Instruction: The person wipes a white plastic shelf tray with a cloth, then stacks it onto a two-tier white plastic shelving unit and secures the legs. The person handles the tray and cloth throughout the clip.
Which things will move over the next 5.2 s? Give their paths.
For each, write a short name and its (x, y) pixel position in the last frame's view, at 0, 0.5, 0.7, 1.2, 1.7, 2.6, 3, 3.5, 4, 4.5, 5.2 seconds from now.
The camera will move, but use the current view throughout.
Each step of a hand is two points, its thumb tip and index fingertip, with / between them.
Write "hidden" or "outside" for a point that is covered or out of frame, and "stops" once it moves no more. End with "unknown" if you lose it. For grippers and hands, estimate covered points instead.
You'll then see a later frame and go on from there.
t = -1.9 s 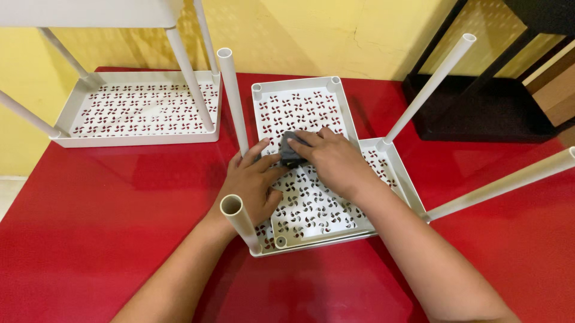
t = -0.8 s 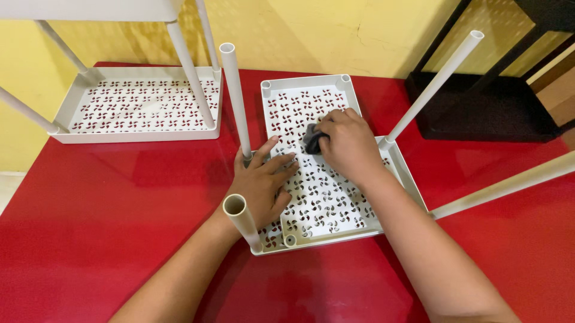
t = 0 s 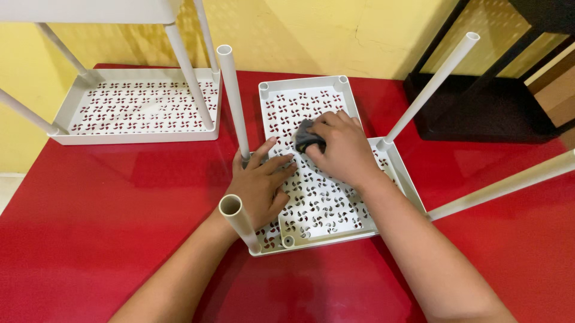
dark gray cloth: (307, 136) (304, 136) (309, 130) (311, 113) (311, 107) (307, 114) (308, 119) (295, 113) (277, 119) (280, 122) (280, 127)
left hand: (281, 195)/(293, 169) (282, 195)/(292, 170) (282, 195)/(293, 170) (283, 193)/(293, 170) (282, 193)/(291, 169) (283, 194)/(292, 167) (283, 190)/(275, 140) (283, 192)/(274, 144) (282, 194)/(270, 140) (281, 191)/(268, 138) (281, 190)/(264, 139)
right hand: (311, 149)/(311, 132) (309, 148)/(307, 132) (316, 140)/(315, 122) (321, 116)/(321, 109) (317, 112)/(316, 93) (320, 113)/(309, 99) (318, 121)/(310, 107) (290, 130)/(296, 107) (289, 129)/(275, 114) (295, 131)/(275, 118) (293, 133)/(277, 121)

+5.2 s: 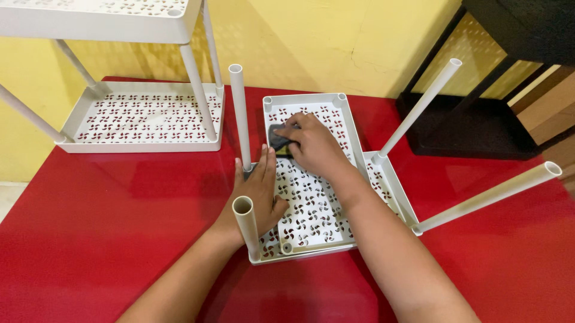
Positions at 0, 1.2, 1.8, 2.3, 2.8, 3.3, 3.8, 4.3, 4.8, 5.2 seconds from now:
dark gray cloth: (281, 139) (288, 149) (291, 145) (292, 153) (294, 156) (295, 154) (293, 154) (296, 154) (298, 152) (292, 162)
right hand: (293, 145)/(278, 134) (286, 158)/(283, 147) (289, 155)/(287, 145) (285, 165)/(290, 154) (290, 163)/(297, 152) (291, 158)/(299, 152) (288, 158)/(296, 152) (289, 156)/(297, 150) (292, 154)/(298, 146) (283, 167)/(293, 159)

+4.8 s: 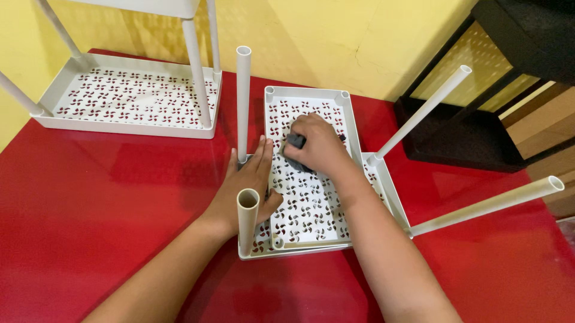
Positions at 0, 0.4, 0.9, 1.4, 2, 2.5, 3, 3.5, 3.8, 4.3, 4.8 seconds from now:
dark gray cloth: (295, 146) (287, 156) (293, 156) (291, 163) (291, 179) (298, 173) (301, 169) (298, 180) (312, 187) (310, 190) (306, 192)
right hand: (287, 147)/(295, 140) (278, 160)/(288, 153) (292, 172)/(285, 154) (296, 177)/(283, 159) (290, 193)/(284, 177) (298, 187)/(295, 172) (301, 181)/(301, 167) (304, 192)/(291, 178) (320, 200)/(305, 188) (317, 199)/(303, 191) (316, 203)/(301, 195)

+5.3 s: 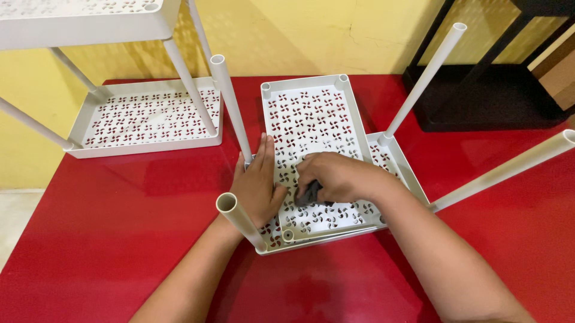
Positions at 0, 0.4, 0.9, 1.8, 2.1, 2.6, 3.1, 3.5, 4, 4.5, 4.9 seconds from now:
dark gray cloth: (308, 195) (298, 199) (299, 202) (305, 200) (309, 208) (306, 213) (309, 216) (296, 231) (298, 230) (304, 207) (331, 179)
white perforated shelf tray: (316, 157) (316, 158) (316, 157) (315, 157) (315, 155) (313, 155) (313, 155) (314, 156) (317, 156) (339, 149) (339, 114)
left hand: (281, 185)/(266, 137) (280, 184)/(265, 138) (279, 184)/(265, 138) (281, 187)/(264, 138) (281, 185)/(264, 138) (278, 183)/(263, 137) (278, 183)/(264, 138) (278, 183)/(264, 138) (285, 171)/(269, 137) (280, 170)/(269, 134) (279, 173)/(267, 132)
right hand: (321, 201)/(303, 197) (304, 206)/(295, 201) (307, 209)/(292, 207) (317, 206)/(303, 204) (323, 215)/(305, 214) (318, 219)/(303, 218) (315, 227)/(310, 219) (291, 252)/(290, 227) (296, 236)/(284, 234) (292, 227)/(305, 208) (313, 193)/(323, 170)

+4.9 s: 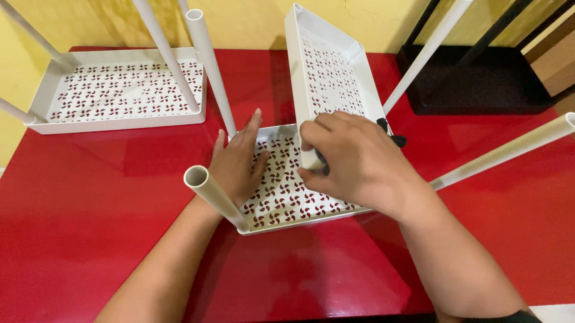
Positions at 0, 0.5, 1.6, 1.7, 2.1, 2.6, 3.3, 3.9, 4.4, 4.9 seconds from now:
dark gray cloth: (323, 161) (452, 109) (440, 149) (437, 145) (436, 140) (533, 74) (381, 91) outside (351, 238) (331, 182)
white perforated shelf tray: (334, 90) (332, 105) (319, 114) (313, 115) (304, 115) (321, 124) (332, 142) (329, 126) (331, 125) (348, 99)
white shelf tray with four upright legs: (316, 175) (316, 175) (316, 175) (316, 175) (316, 175) (316, 175) (316, 175) (316, 175) (324, 185) (311, 137)
left hand: (267, 155)/(254, 109) (258, 141)/(231, 100) (243, 118)/(192, 73) (241, 108)/(187, 61) (241, 62)/outside (312, 109)/(306, 69) (349, 114)/(353, 84) outside (327, 255)/(341, 236) (309, 187)/(319, 175)
right hand: (304, 176)/(315, 152) (412, 109)/(433, 88) (422, 156)/(389, 92) (417, 150)/(393, 94) (409, 150)/(392, 95) (444, 104)/(407, 68) (395, 120)/(413, 72) (387, 167)/(415, 146) (396, 176)/(423, 152) (433, 172)/(465, 147)

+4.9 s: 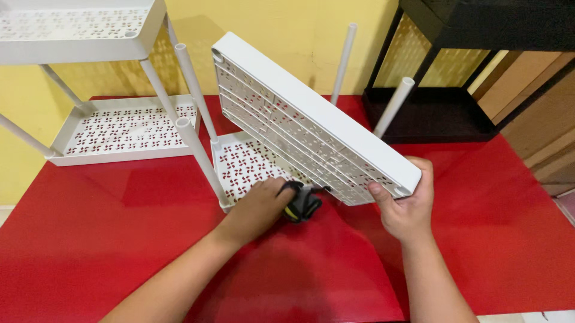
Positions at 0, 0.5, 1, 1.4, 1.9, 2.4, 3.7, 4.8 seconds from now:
dark gray cloth: (301, 201) (296, 220) (334, 155) (368, 163) (353, 151) (362, 163) (343, 167) (312, 158)
white perforated shelf tray: (304, 130) (338, 158) (272, 177) (256, 177) (258, 177) (258, 174) (253, 177) (271, 175)
white shelf tray with four upright legs: (283, 163) (276, 131) stops
left hand: (283, 206)/(290, 195) (281, 225)/(273, 216) (312, 161)/(318, 131) (341, 167)/(358, 139) (341, 179)/(355, 149) (355, 184)/(374, 162) (338, 193)/(347, 177) (304, 180)/(320, 163)
right hand: (372, 184)/(397, 164) (442, 172)/(438, 157) (346, 186)/(358, 160) (336, 193)/(341, 165) (342, 194)/(350, 158) (338, 189)/(349, 160) (336, 191)/(364, 145) (347, 186)/(379, 145)

